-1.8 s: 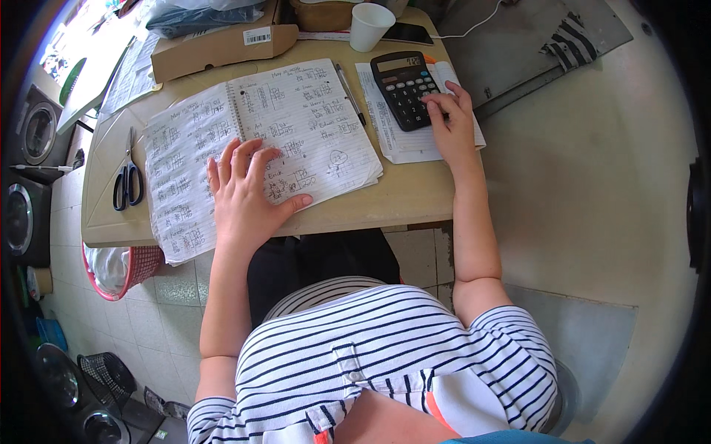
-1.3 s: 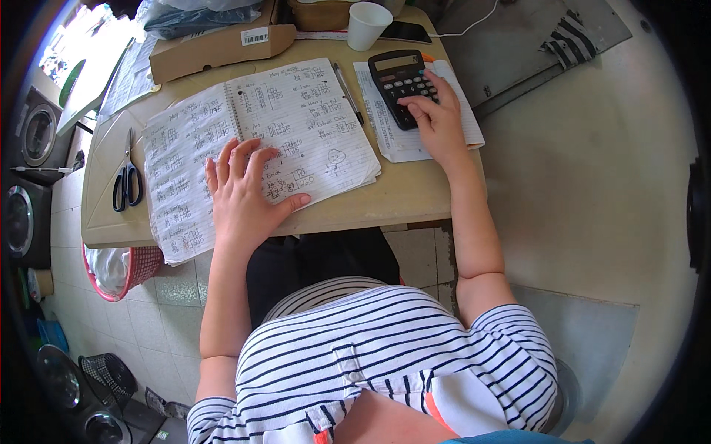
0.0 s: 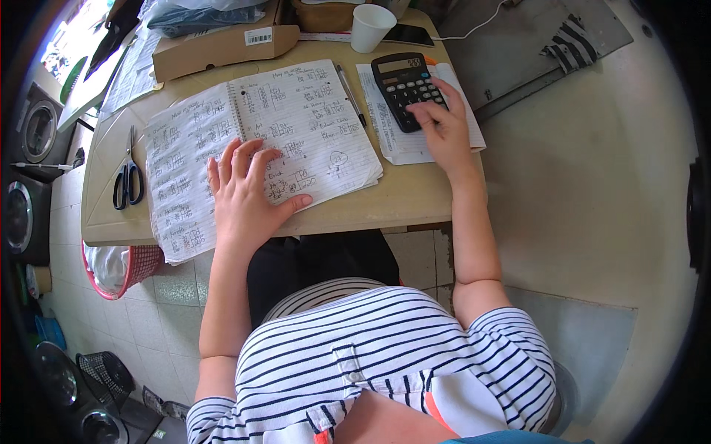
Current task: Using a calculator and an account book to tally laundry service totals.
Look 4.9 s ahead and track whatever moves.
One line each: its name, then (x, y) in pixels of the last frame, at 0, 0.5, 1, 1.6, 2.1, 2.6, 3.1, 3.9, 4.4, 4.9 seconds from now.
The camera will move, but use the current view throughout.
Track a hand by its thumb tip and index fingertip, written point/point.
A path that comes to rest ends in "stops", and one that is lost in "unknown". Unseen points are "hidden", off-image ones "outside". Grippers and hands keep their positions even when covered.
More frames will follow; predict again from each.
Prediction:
right hand: (415, 109)/(413, 106) (422, 108)/(421, 109) (444, 101)/(441, 109) (437, 105)/(435, 111) (413, 112)/(410, 108) (414, 113)/(419, 117) (445, 104)/(442, 108) (413, 95)/(408, 92) (449, 102)/(445, 102) (434, 101)/(439, 101)

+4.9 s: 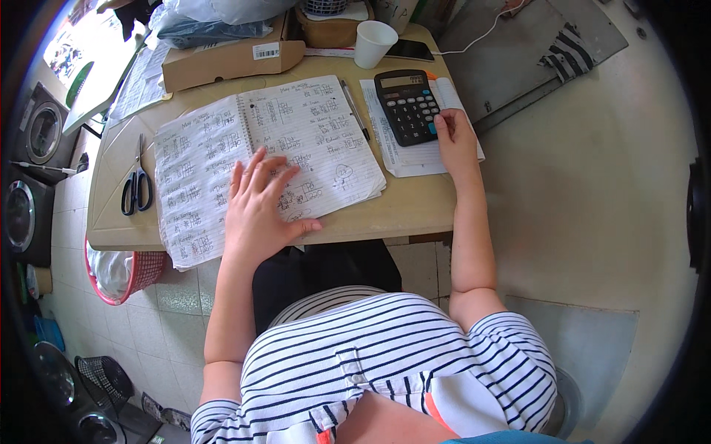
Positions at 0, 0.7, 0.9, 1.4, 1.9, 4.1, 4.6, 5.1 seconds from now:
spiral-bound account book: (272, 151) (268, 155) (268, 154) (272, 152) (252, 156) (259, 168) stops
left hand: (318, 222)/(290, 167) (299, 201)/(298, 194) (297, 201)/(294, 198) (284, 202)/(267, 212) (236, 198)/(183, 180) (272, 169)/(256, 140) (272, 167)/(257, 138) (271, 163)/(257, 133)

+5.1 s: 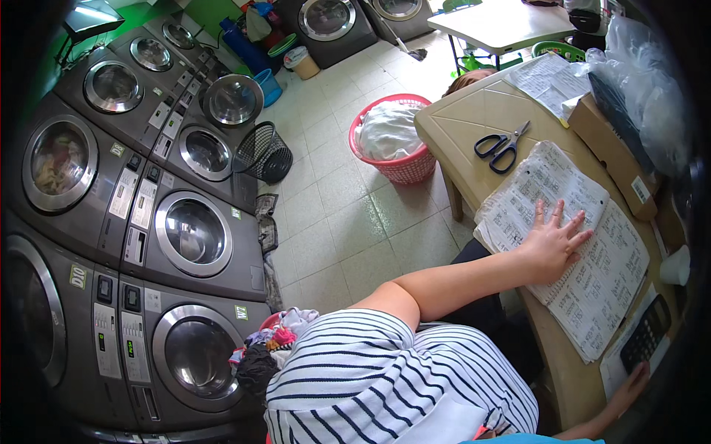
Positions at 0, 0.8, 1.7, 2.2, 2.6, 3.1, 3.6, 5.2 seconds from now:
left hand: (577, 257)/(588, 228) (573, 248)/(586, 220) (566, 237)/(576, 215) unknown
right hand: (641, 367)/(646, 362) (636, 367)/(643, 361) (638, 360)/(642, 357) (638, 360)/(642, 358) (638, 361)/(642, 358) (638, 361)/(641, 359) (638, 362)/(641, 360) (653, 335)/(658, 331)

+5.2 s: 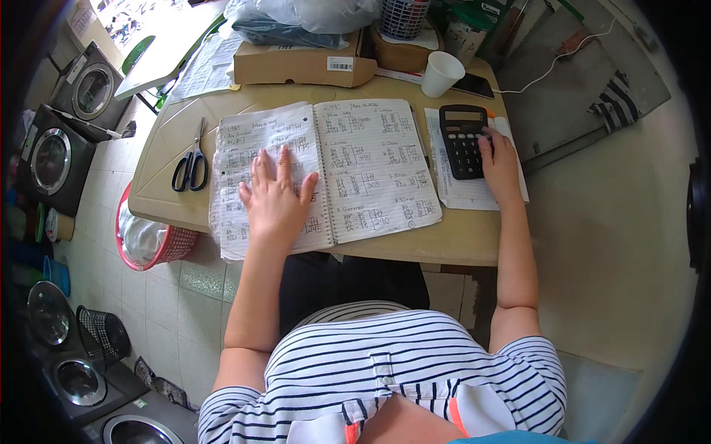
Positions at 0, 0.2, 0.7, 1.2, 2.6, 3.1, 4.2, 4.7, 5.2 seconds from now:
right hand: (483, 137)/(486, 129) (481, 137)/(485, 129) (471, 141)/(468, 138) (463, 157)/(468, 160) (460, 149)/(462, 144) (469, 155)/(476, 162) (492, 161)/(493, 164) (485, 167)/(481, 163) (471, 153)/(473, 150)

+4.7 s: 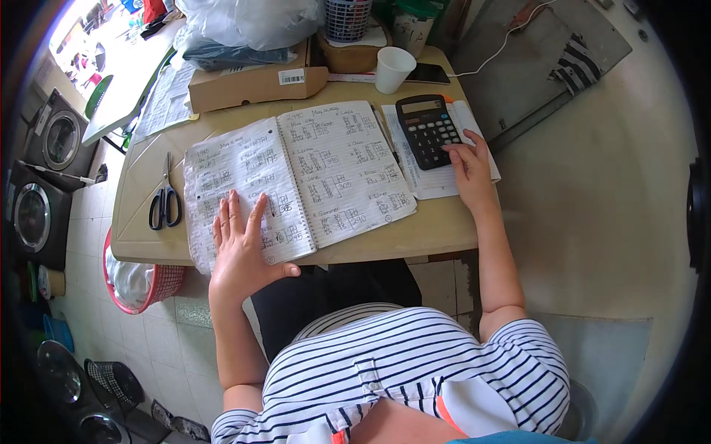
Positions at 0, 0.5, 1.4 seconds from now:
left hand: (300, 276)/(257, 196) (301, 271)/(259, 196) (300, 246)/(262, 212)
right hand: (452, 150)/(447, 147) (436, 139)/(437, 135) (464, 145)/(462, 145)

